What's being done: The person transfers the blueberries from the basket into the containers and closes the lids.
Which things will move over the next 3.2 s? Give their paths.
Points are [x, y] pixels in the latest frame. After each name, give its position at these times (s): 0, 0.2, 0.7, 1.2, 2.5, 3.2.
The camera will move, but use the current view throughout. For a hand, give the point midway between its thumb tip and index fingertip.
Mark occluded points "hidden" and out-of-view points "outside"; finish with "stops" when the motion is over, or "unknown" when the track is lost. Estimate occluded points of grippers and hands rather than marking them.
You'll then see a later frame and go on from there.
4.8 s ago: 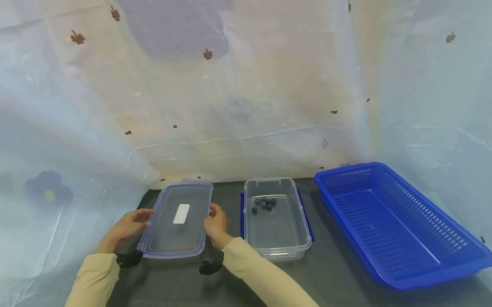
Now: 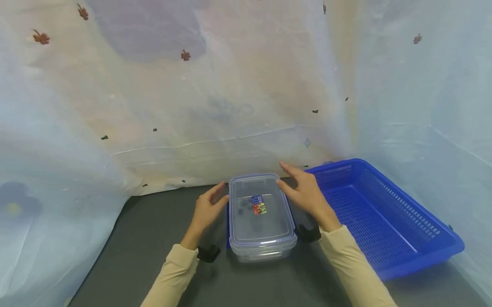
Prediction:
left hand: [224, 193] [228, 207] [231, 216] [232, 215] [231, 220] [226, 221]
right hand: [275, 175] [279, 197] [281, 208] [282, 207] [282, 210] [277, 212]

